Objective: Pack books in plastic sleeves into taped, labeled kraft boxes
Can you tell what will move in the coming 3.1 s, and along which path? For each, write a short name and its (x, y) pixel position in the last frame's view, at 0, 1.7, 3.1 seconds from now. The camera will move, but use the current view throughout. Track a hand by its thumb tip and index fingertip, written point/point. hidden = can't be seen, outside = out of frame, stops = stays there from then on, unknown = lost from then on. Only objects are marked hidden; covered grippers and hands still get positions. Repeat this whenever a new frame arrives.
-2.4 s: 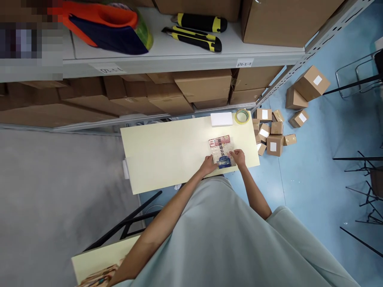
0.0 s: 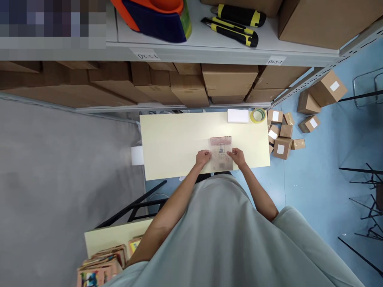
book in a plastic sleeve: (221, 153) (208, 154) (215, 153)
left hand: (212, 154)/(212, 156) (199, 161)/(199, 155) (213, 162)/(214, 158)
right hand: (226, 150)/(230, 153) (217, 155)/(219, 157) (214, 163)/(217, 160)

